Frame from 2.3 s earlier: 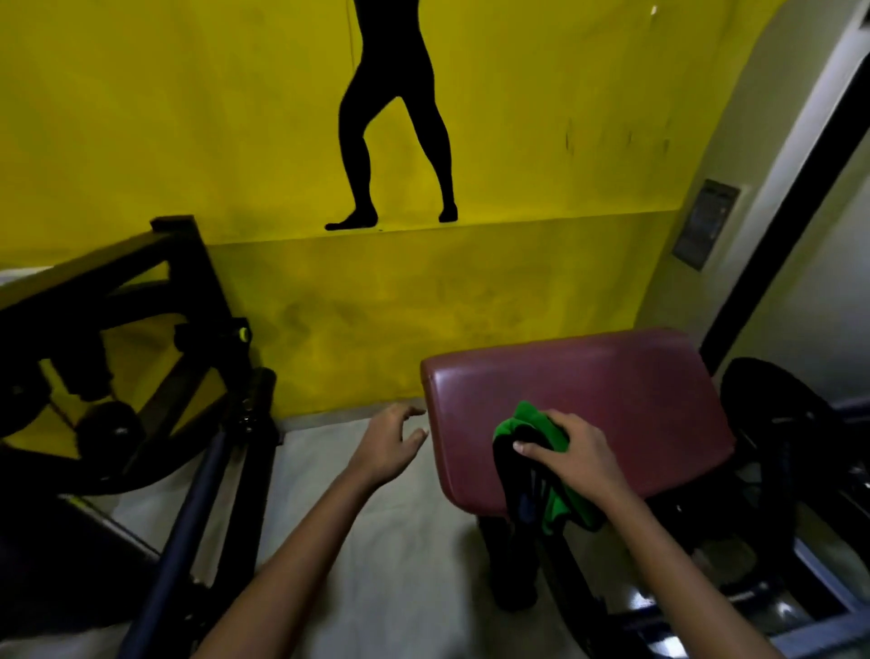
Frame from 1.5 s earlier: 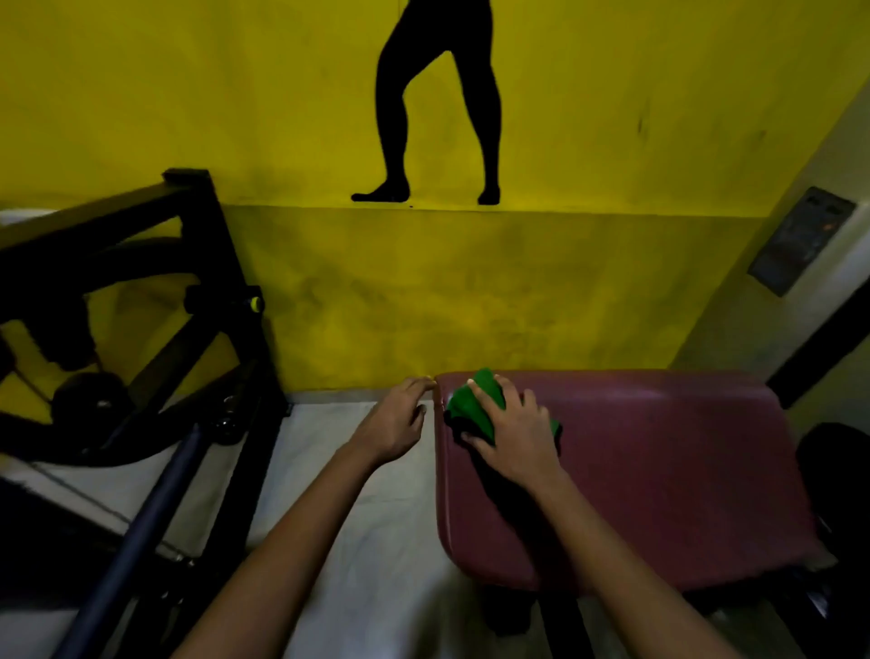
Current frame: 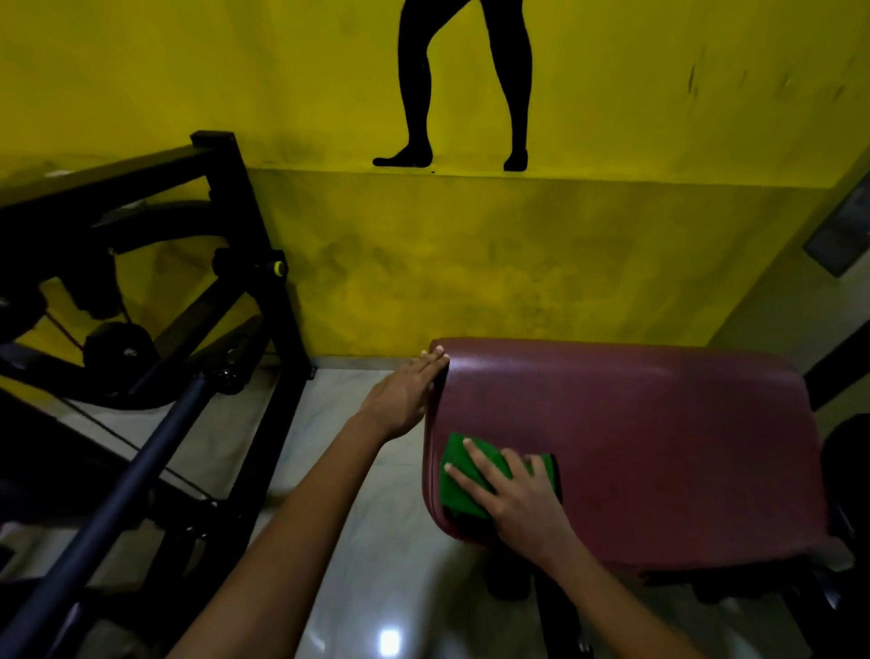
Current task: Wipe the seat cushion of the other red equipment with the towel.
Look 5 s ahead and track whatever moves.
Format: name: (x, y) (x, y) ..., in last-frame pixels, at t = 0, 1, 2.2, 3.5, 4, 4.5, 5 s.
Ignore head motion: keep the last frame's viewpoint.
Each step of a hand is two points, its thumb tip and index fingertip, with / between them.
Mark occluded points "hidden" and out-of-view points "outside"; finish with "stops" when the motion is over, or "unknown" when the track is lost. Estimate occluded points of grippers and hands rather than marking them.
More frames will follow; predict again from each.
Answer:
green and black towel: (483, 478) (521, 508) (554, 434) (605, 442) (600, 502) (628, 522) (638, 442)
left hand: (425, 383)/(443, 348) (480, 416)/(469, 373) (488, 412)/(466, 377) (526, 407)/(507, 368) (521, 412)/(510, 370) (536, 434)/(537, 392) (573, 436)/(565, 389)
right hand: (494, 517)/(454, 465) (535, 519)/(492, 486) (569, 456)/(531, 407) (617, 478)/(587, 416) (610, 528)/(574, 485) (641, 544)/(602, 493) (645, 488)/(625, 421)

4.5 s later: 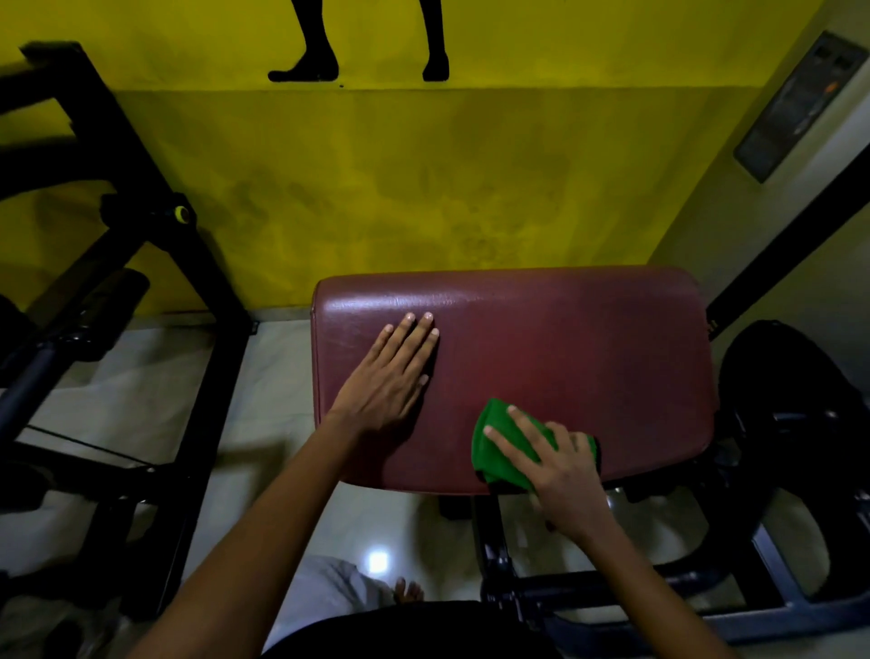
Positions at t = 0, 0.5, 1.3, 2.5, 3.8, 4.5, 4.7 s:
green and black towel: (519, 448) (532, 369) (582, 325) (662, 326) (571, 372) (538, 423) (566, 422)
left hand: (425, 371)/(427, 327) (464, 370)/(458, 321) (486, 360)/(487, 314) (490, 360)/(500, 319) (492, 366)/(498, 322) (491, 367)/(496, 324) (484, 374)/(493, 331)
right hand: (533, 467)/(493, 423) (539, 413)/(517, 349) (595, 357)/(589, 295) (660, 348)/(684, 297) (572, 406)/(566, 342) (550, 453)/(521, 402) (572, 453)/(553, 392)

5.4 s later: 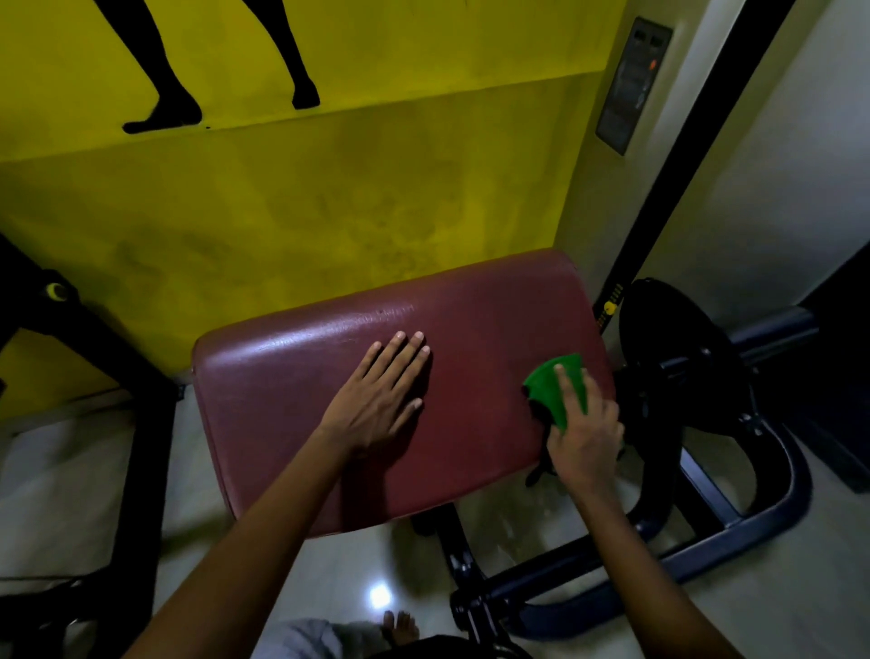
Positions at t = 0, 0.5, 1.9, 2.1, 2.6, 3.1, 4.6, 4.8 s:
green and black towel: (560, 397) (544, 389) (521, 273) (451, 280) (404, 288) (342, 305) (217, 387) (209, 382)
left hand: (418, 395)/(420, 346) (432, 388)/(431, 340) (389, 389)/(395, 343) (380, 391)/(387, 346) (329, 404)/(331, 359) (297, 422)/(291, 376) (270, 316)/(299, 301) (273, 317)/(302, 299)
right hand: (558, 433)/(562, 366) (559, 417)/(546, 357) (498, 266)/(512, 237) (446, 275)/(449, 242) (393, 290)/(397, 254) (342, 305)/(340, 266) (202, 419)/(206, 354) (198, 407)/(210, 346)

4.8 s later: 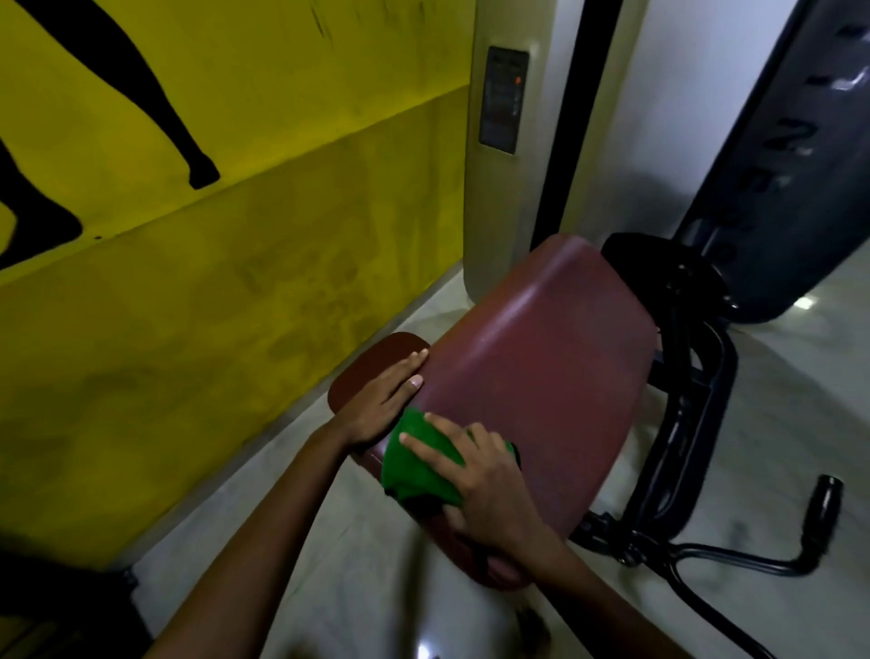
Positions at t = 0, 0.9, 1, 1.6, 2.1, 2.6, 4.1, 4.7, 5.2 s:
green and black towel: (430, 462) (453, 493) (474, 477) (502, 410) (511, 439) (429, 525) (494, 611) (557, 571) (602, 515)
left hand: (419, 380)/(426, 352) (434, 387)/(442, 349) (434, 389)/(442, 348) (473, 363)/(504, 334) (476, 385)/(503, 387) (434, 424)/(490, 472) (509, 526)/(564, 519) (542, 507)/(550, 463) (586, 461)/(581, 416)
right hand: (432, 492)/(408, 429) (456, 527)/(439, 452) (478, 517)/(462, 433) (485, 426)/(508, 373) (502, 423)/(548, 413) (450, 506)/(476, 542) (530, 577)/(517, 583) (575, 526)/(565, 535) (607, 478)/(605, 472)

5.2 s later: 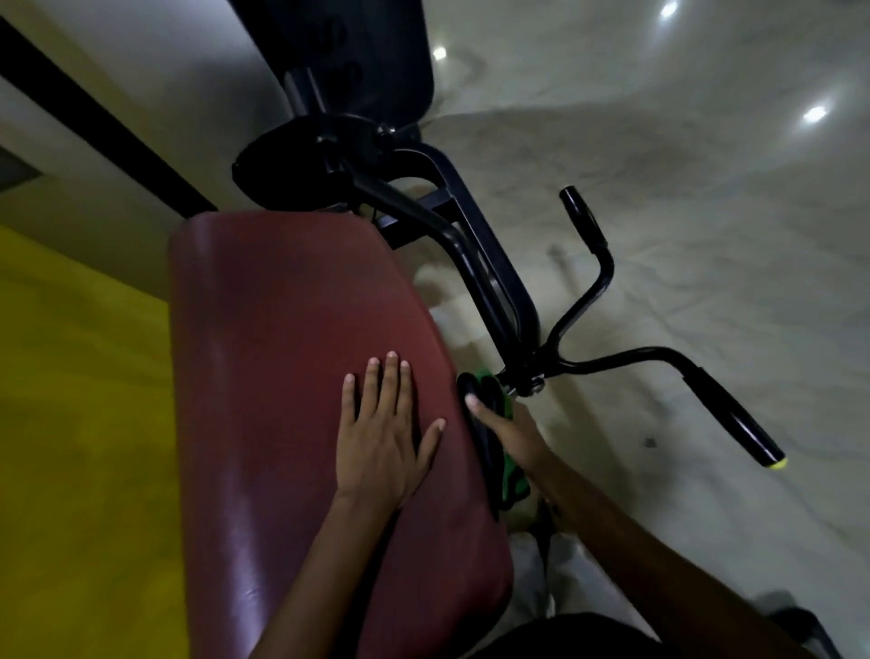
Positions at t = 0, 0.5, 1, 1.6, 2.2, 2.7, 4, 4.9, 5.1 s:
green and black towel: (492, 438) (477, 413) (467, 381) (439, 319) (389, 242) (360, 218) (256, 213) (240, 255) (232, 265)
left hand: (436, 420)/(393, 379) (426, 402)/(388, 362) (413, 361)/(378, 328) (385, 309)/(351, 281) (349, 265)/(314, 242) (321, 249)/(278, 229) (279, 259)/(230, 238) (178, 363)/(148, 323) (157, 377)/(133, 332)
right hand: (464, 407)/(458, 399) (457, 391)/(476, 346) (446, 368)/(460, 331) (420, 307)/(428, 278) (379, 229)/(371, 212) (346, 205)/(321, 197) (224, 210)/(188, 210) (220, 225)/(133, 218) (215, 229)/(119, 218)

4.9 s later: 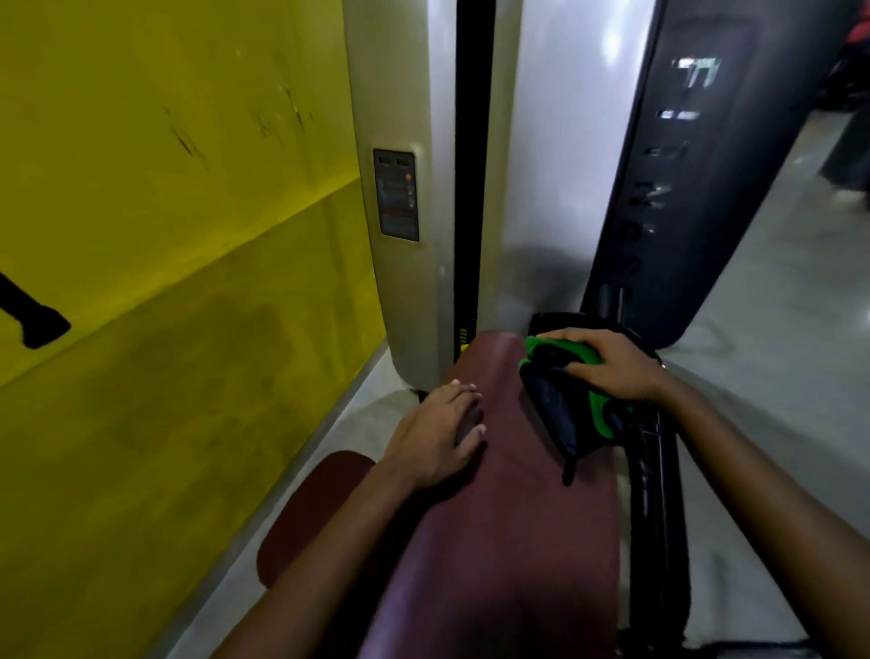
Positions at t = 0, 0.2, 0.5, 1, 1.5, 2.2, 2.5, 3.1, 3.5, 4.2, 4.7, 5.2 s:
green and black towel: (568, 394) (572, 401) (551, 414) (488, 476) outside (353, 651) outside outside (368, 540) (318, 596) (362, 504) (400, 458)
left hand: (485, 422)/(483, 386) (477, 423)/(479, 388) (460, 418)/(470, 383) (435, 435)/(466, 414) (397, 526)/(441, 506) (351, 534)/(428, 542) (361, 558)/(425, 582) (365, 540)/(423, 567) (401, 466)/(444, 488) (420, 431)/(463, 440) (436, 397)/(479, 402) (437, 379)/(474, 386)
right hand: (568, 369)/(536, 338) (577, 375)/(543, 340) (557, 388)/(524, 352) (498, 454)/(488, 413) (357, 646)/(379, 586) (348, 649)/outside outside (303, 655)/outside (365, 524)/(388, 532) (339, 567)/(322, 600) (376, 483)/(379, 510) (400, 454)/(414, 437)

